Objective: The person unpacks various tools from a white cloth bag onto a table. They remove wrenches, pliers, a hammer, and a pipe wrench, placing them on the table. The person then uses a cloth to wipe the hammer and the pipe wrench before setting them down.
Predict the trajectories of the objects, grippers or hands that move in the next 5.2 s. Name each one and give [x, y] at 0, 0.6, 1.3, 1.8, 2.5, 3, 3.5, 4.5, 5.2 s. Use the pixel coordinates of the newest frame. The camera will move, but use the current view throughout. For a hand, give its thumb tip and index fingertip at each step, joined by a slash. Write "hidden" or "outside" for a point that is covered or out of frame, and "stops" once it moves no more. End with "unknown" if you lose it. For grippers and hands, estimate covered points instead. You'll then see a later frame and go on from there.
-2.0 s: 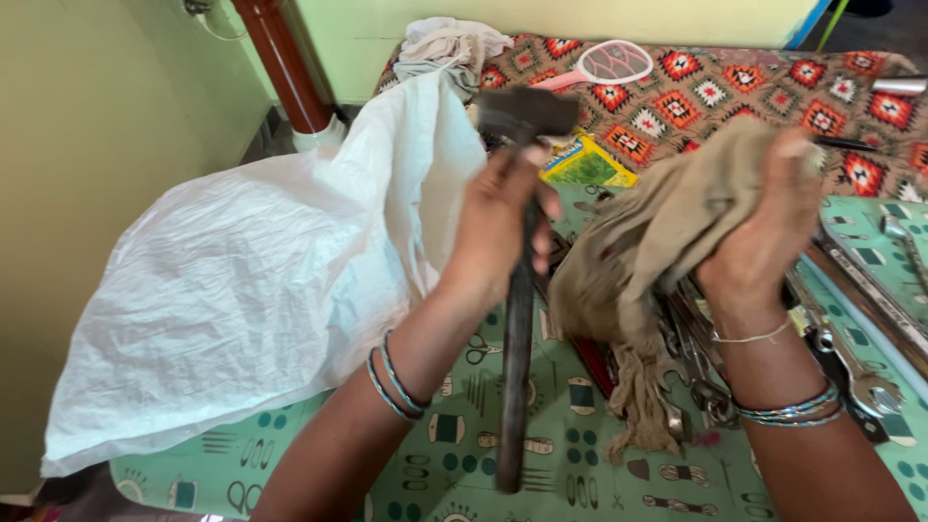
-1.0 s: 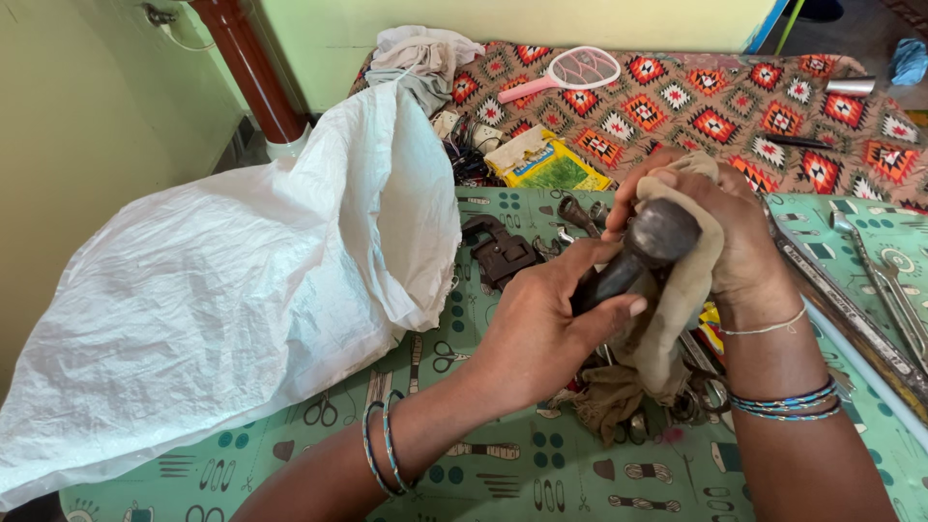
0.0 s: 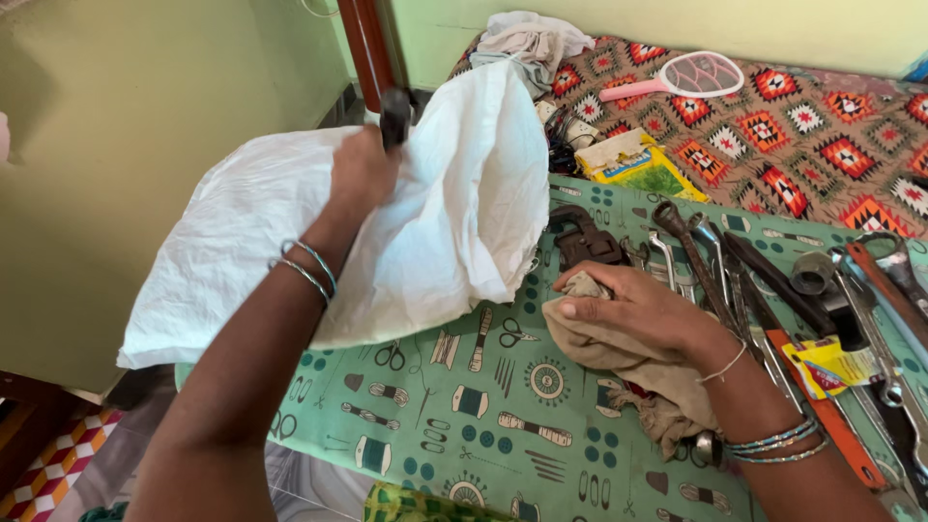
black sledge hammer: [380, 174] [378, 245] [349, 258] [367, 260] stops
beige wiping cloth: [631, 355] [649, 368] [666, 344] [717, 364] [706, 358] [702, 324] [695, 336] [649, 282] [665, 283]
red-handled pipe wrench: [592, 268] [592, 268] [592, 268] [592, 268] [603, 305] [584, 306] [581, 278] [586, 287] [599, 303]
left hand: [401, 150]/[380, 145] [413, 194]/[395, 191] [372, 191]/[359, 202] [521, 166]/[515, 139] [575, 259]/[574, 264] [591, 279]/[582, 263] [582, 245]/[576, 237] [583, 249]/[604, 240] [605, 264]/[624, 262]
right hand: [566, 310]/[563, 300] [555, 337]/[556, 304] [549, 400]/[536, 349] [607, 327]/[632, 315] [602, 323]/[629, 311] [735, 212]/[717, 199] [701, 291]/[705, 264] [614, 272]/[629, 209] [660, 266]/[649, 220]

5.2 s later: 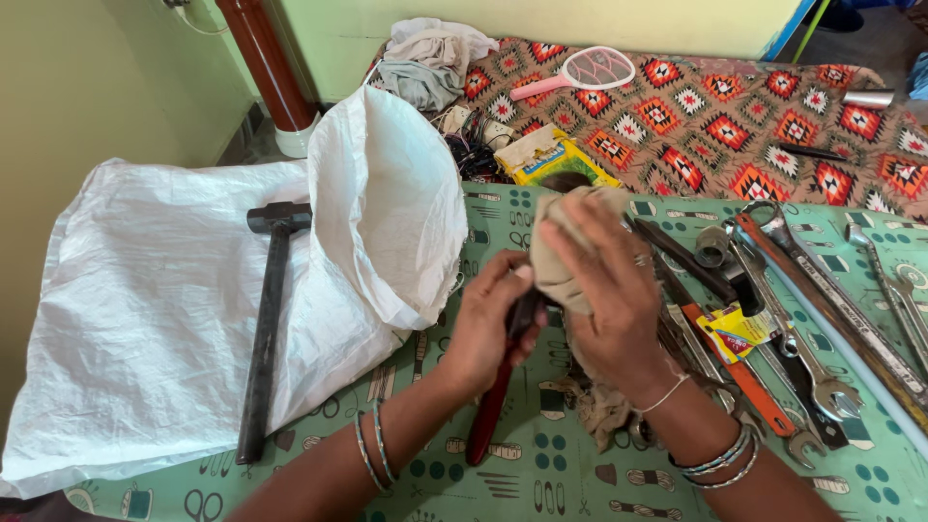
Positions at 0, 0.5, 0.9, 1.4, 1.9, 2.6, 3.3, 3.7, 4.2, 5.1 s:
beige wiping cloth: [580, 283] [599, 289] [636, 301] [685, 280] [622, 299] [617, 301] [575, 299] [613, 309] [599, 269] [578, 286]
red-handled pipe wrench: [522, 312] [487, 278] [551, 324] [601, 302] [558, 268] [597, 292] [608, 317] [569, 273] [561, 292] [533, 289]
left hand: [524, 269]/[543, 264] [461, 230]/[497, 272] [550, 275]/[565, 315] [586, 312]/[605, 339] [536, 268]/[554, 308] [572, 306]/[614, 383] [603, 351]/[616, 382] [571, 311]/[575, 333] [573, 323]/[560, 336] [552, 328]/[552, 336]
right hand: [574, 266]/[555, 225] [628, 235]/[636, 192] [615, 245]/[635, 204] [688, 198]/[724, 171] [610, 248]/[657, 200] [668, 212]/[615, 215] [676, 230]/[619, 235] [671, 216]/[619, 210] [581, 245]/[609, 179] [541, 308]/[525, 261]

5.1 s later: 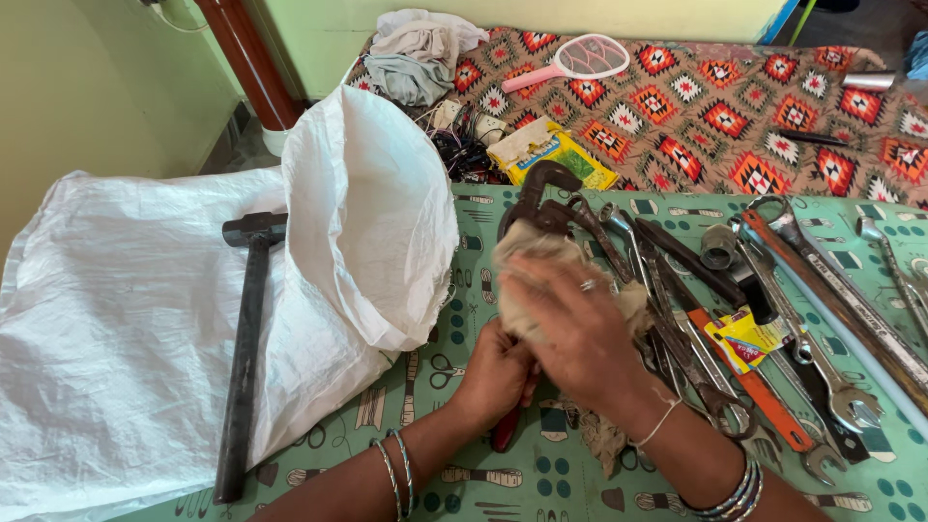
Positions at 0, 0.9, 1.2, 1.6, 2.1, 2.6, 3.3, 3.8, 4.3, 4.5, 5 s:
beige wiping cloth: [566, 297] [573, 306] [550, 289] [581, 310] [556, 314] [572, 291] [518, 348] [538, 346] [547, 328] [567, 328] [555, 355]
red-handled pipe wrench: [522, 297] [534, 294] [513, 298] [509, 276] [509, 263] [553, 255] [460, 268] [376, 234] [372, 223] [308, 207] [195, 292]
left hand: [542, 337]/[543, 346] [545, 326]/[536, 341] [529, 321]/[531, 334] [524, 299]/[531, 318] [525, 301]/[537, 309] [474, 254]/[486, 266] [413, 208]/[422, 194] [292, 180]/[305, 169] [275, 178]/[303, 163] [189, 160]/[225, 136] [118, 174]/[139, 192]
right hand: [528, 321]/[509, 273] [550, 239]/[531, 198] [533, 279]/[518, 241] [578, 241]/[573, 211] [529, 275]/[519, 257] [549, 269]/[550, 248] [482, 350]/[479, 316] [510, 342]/[488, 286] [522, 292]/[514, 270] [551, 302]/[537, 280] [524, 331]/[500, 280]

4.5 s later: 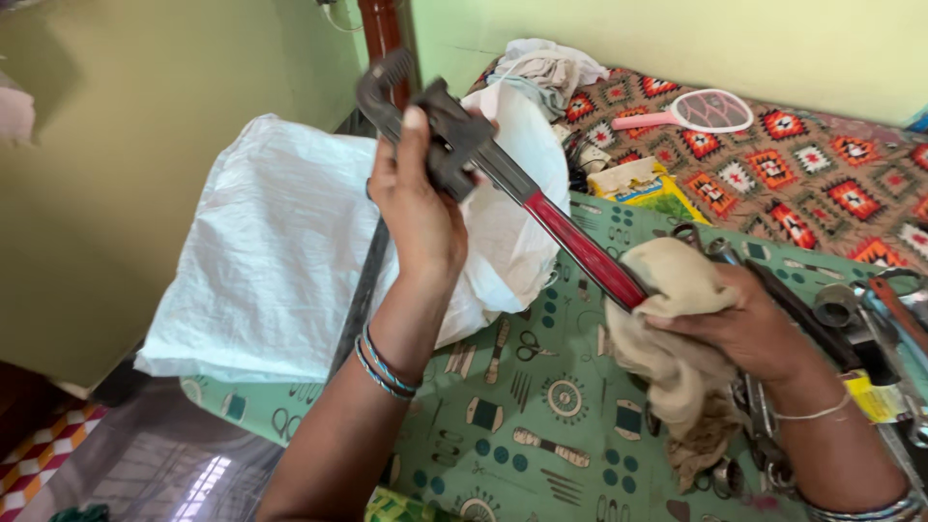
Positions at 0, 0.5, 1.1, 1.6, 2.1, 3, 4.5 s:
beige wiping cloth: [674, 348] [656, 370] [646, 372] [630, 426] [648, 450] [648, 450] [676, 309]
red-handled pipe wrench: [500, 171] [357, 228] [434, 277] [422, 286] [433, 287] stops
long dark ring spanner: [746, 324] [746, 324] [746, 324] [746, 324] [755, 340] [775, 305] [582, 216]
left hand: [409, 116]/[432, 105] [327, 121]/[334, 140] [449, 206]/[444, 217] [442, 213]/[422, 217] [648, 270]/[640, 252] [690, 359]/[694, 356] [594, 228]/[601, 214]
right hand: [658, 322]/[647, 298] [626, 342]/[607, 292] [610, 339]/[593, 298] [576, 393]/[556, 356] [728, 310]/[752, 307] [750, 283]/[751, 278] [793, 219]/[783, 202]

